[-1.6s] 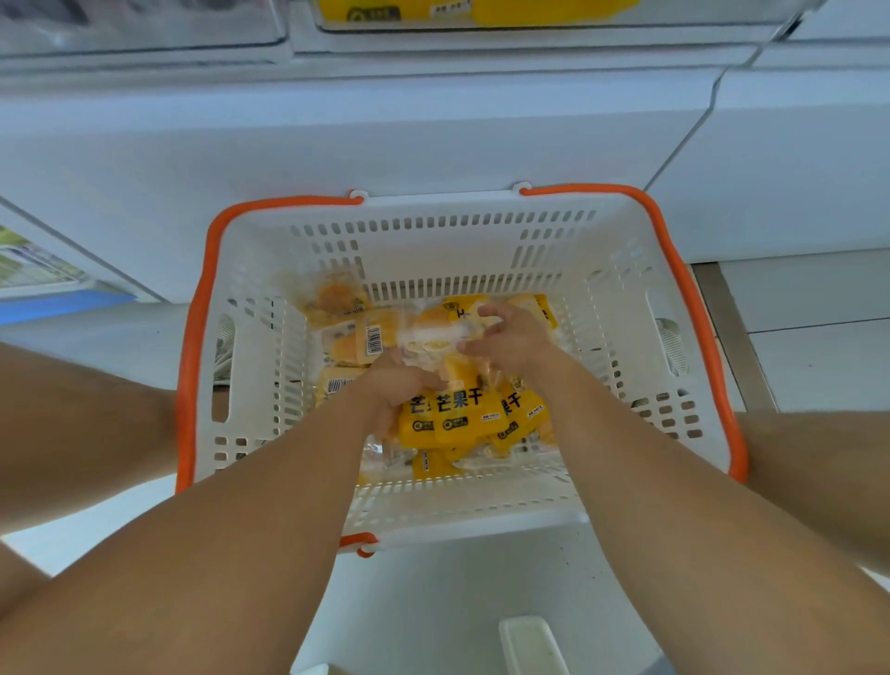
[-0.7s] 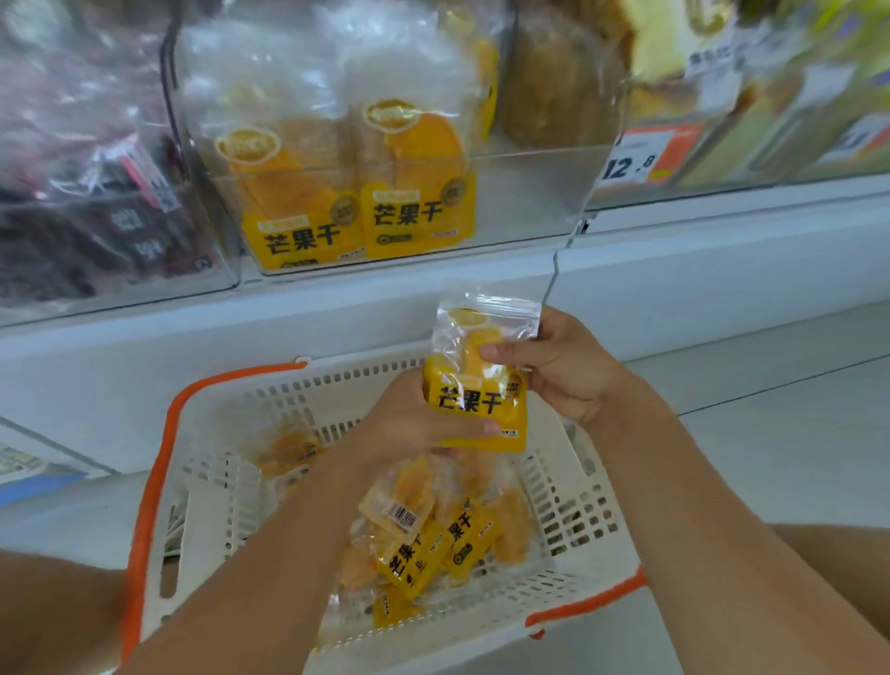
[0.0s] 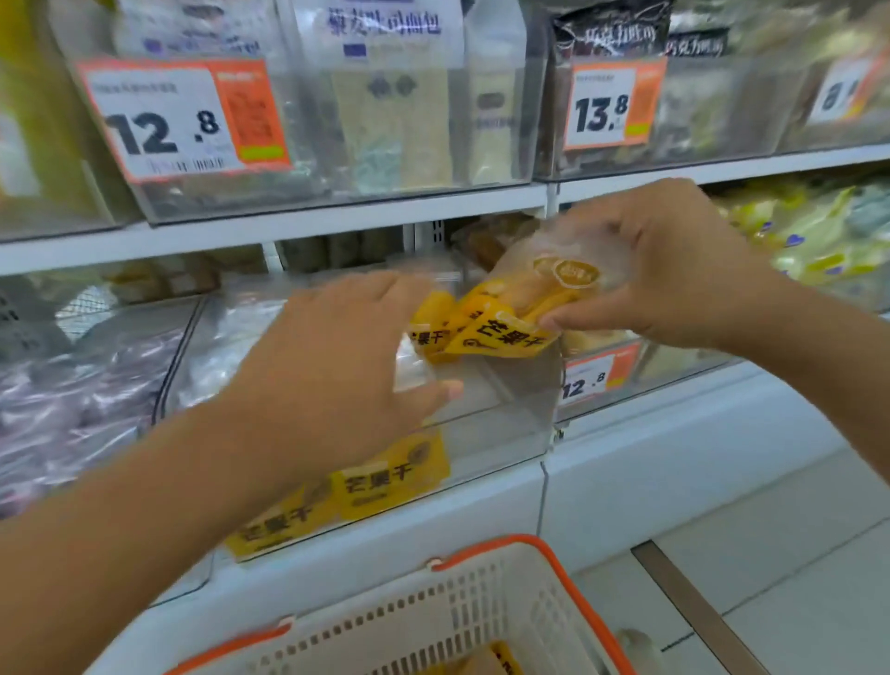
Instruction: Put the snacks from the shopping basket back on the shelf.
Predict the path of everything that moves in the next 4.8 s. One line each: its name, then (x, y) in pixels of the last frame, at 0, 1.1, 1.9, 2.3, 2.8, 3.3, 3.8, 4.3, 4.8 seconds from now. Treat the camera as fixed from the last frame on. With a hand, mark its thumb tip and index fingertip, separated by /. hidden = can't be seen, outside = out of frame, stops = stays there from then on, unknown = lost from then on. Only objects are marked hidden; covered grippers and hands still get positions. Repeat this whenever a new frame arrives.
bunch of yellow dried mango packets: (521, 299) (437, 321) stops
left hand: (472, 381)/(438, 282) (400, 419)/(362, 302) (376, 426)/(359, 364) outside outside outside outside outside outside
right hand: (540, 325)/(548, 268) (430, 310)/(412, 253) (469, 296)/(464, 296) outside outside outside outside outside outside

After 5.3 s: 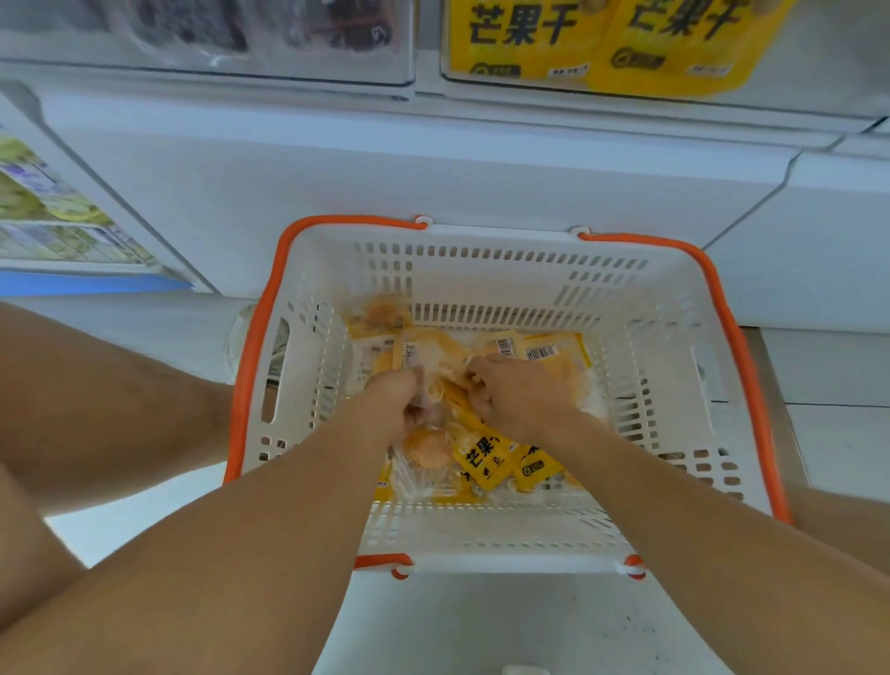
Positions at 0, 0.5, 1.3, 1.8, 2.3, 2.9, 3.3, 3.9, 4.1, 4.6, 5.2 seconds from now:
bunch of yellow dried mango packets: (439, 385) (453, 385) (614, 292) outside outside outside outside outside outside outside outside
left hand: (421, 367)/(420, 383) (447, 380)/(415, 353) (642, 358)/(598, 231) outside outside outside outside outside unknown
right hand: (463, 389)/(471, 376) (453, 397)/(481, 337) (585, 291)/(577, 271) outside outside outside outside outside outside outside outside

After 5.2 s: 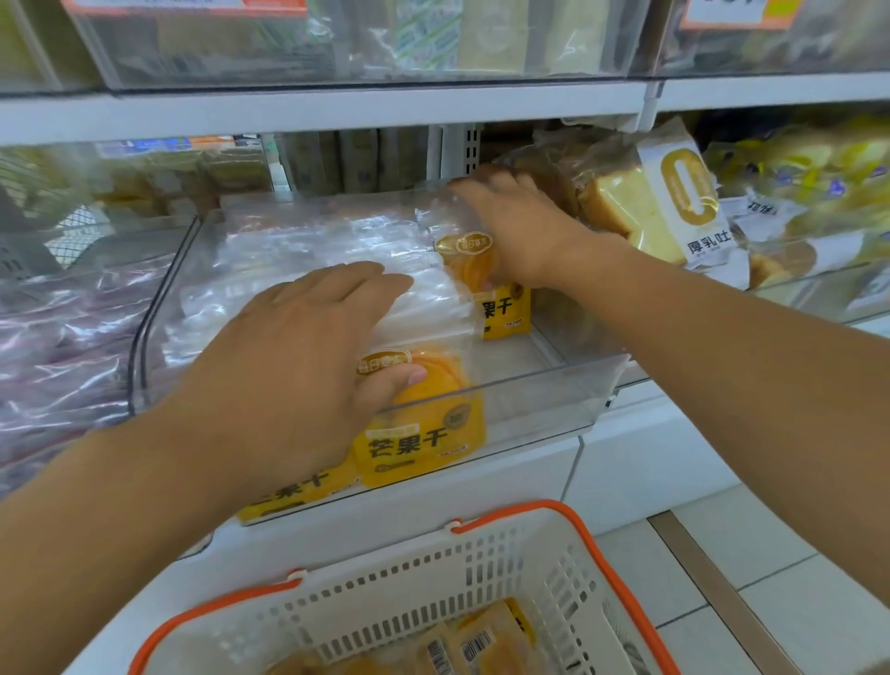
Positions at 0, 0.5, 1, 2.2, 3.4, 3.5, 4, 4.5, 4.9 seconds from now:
bunch of yellow dried mango packets: (484, 278) (488, 292) (486, 291) (486, 301) hidden hidden hidden hidden hidden
bunch of yellow dried mango packets: hidden hidden hidden hidden outside outside outside (474, 664) outside
left hand: (421, 363)/(409, 274) (417, 367)/(404, 286) (420, 363)/(401, 291) (422, 363)/(402, 289) outside outside outside outside outside
right hand: (487, 291)/(454, 184) (461, 287)/(431, 195) (502, 285)/(428, 225) (484, 283)/(428, 221) outside outside outside (488, 643)/(484, 643) outside

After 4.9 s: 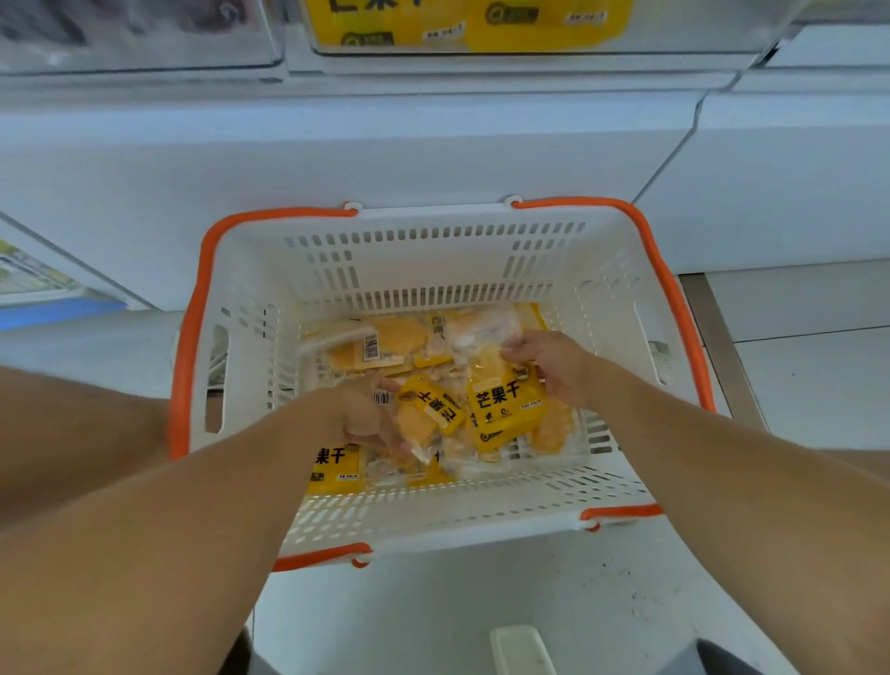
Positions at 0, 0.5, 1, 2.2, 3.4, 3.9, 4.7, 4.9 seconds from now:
bunch of yellow dried mango packets: (496, 376) (463, 376) (413, 366) (478, 291) outside hidden outside outside
left hand: (404, 460)/(409, 398) (411, 309)/(438, 324) (398, 343)/(390, 314) (437, 199)/(440, 254) (760, 32)/outside unknown
right hand: (502, 355)/(501, 352) (466, 357)/(460, 359) (477, 389)/(521, 371) (473, 273)/(467, 310) outside unknown

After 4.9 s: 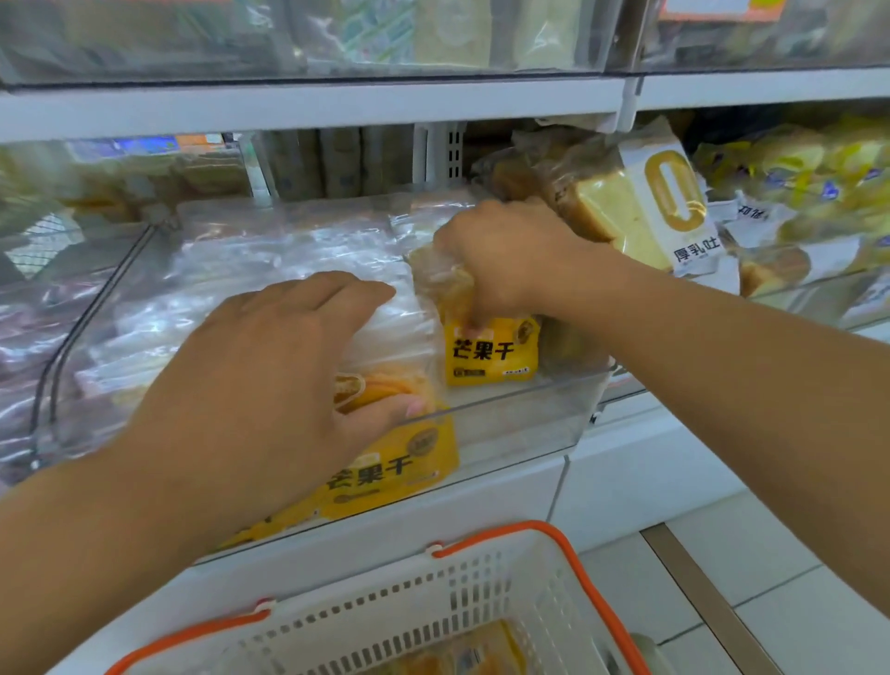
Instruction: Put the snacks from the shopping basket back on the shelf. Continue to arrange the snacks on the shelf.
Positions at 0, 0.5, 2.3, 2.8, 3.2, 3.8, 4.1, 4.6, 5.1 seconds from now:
left hand: (425, 398)/(388, 292) (419, 399)/(383, 290) outside outside unknown
right hand: (467, 344)/(451, 269) (501, 347)/(417, 240) outside outside outside outside outside outside outside

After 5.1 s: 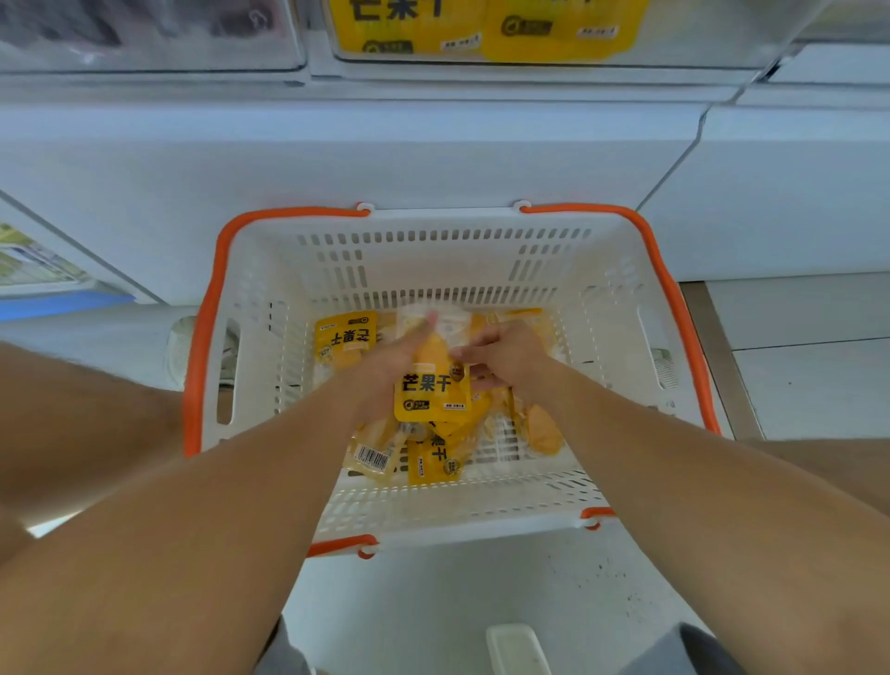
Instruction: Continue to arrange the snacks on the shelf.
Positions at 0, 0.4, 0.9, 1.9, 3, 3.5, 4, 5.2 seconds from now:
bunch of yellow dried mango packets: (432, 365) (412, 376) (405, 371) (502, 282) outside outside outside outside
yellow dried mango packet: (540, 422) (531, 420) (533, 423) (598, 141) hidden hidden hidden hidden
left hand: (444, 321)/(436, 353) (427, 371)/(372, 356) (421, 362)/(371, 349) (477, 250)/(499, 256) outside outside outside outside
right hand: (451, 354)/(460, 356) (492, 420)/(557, 360) (537, 403)/(545, 393) (619, 176)/(620, 140) outside outside outside outside

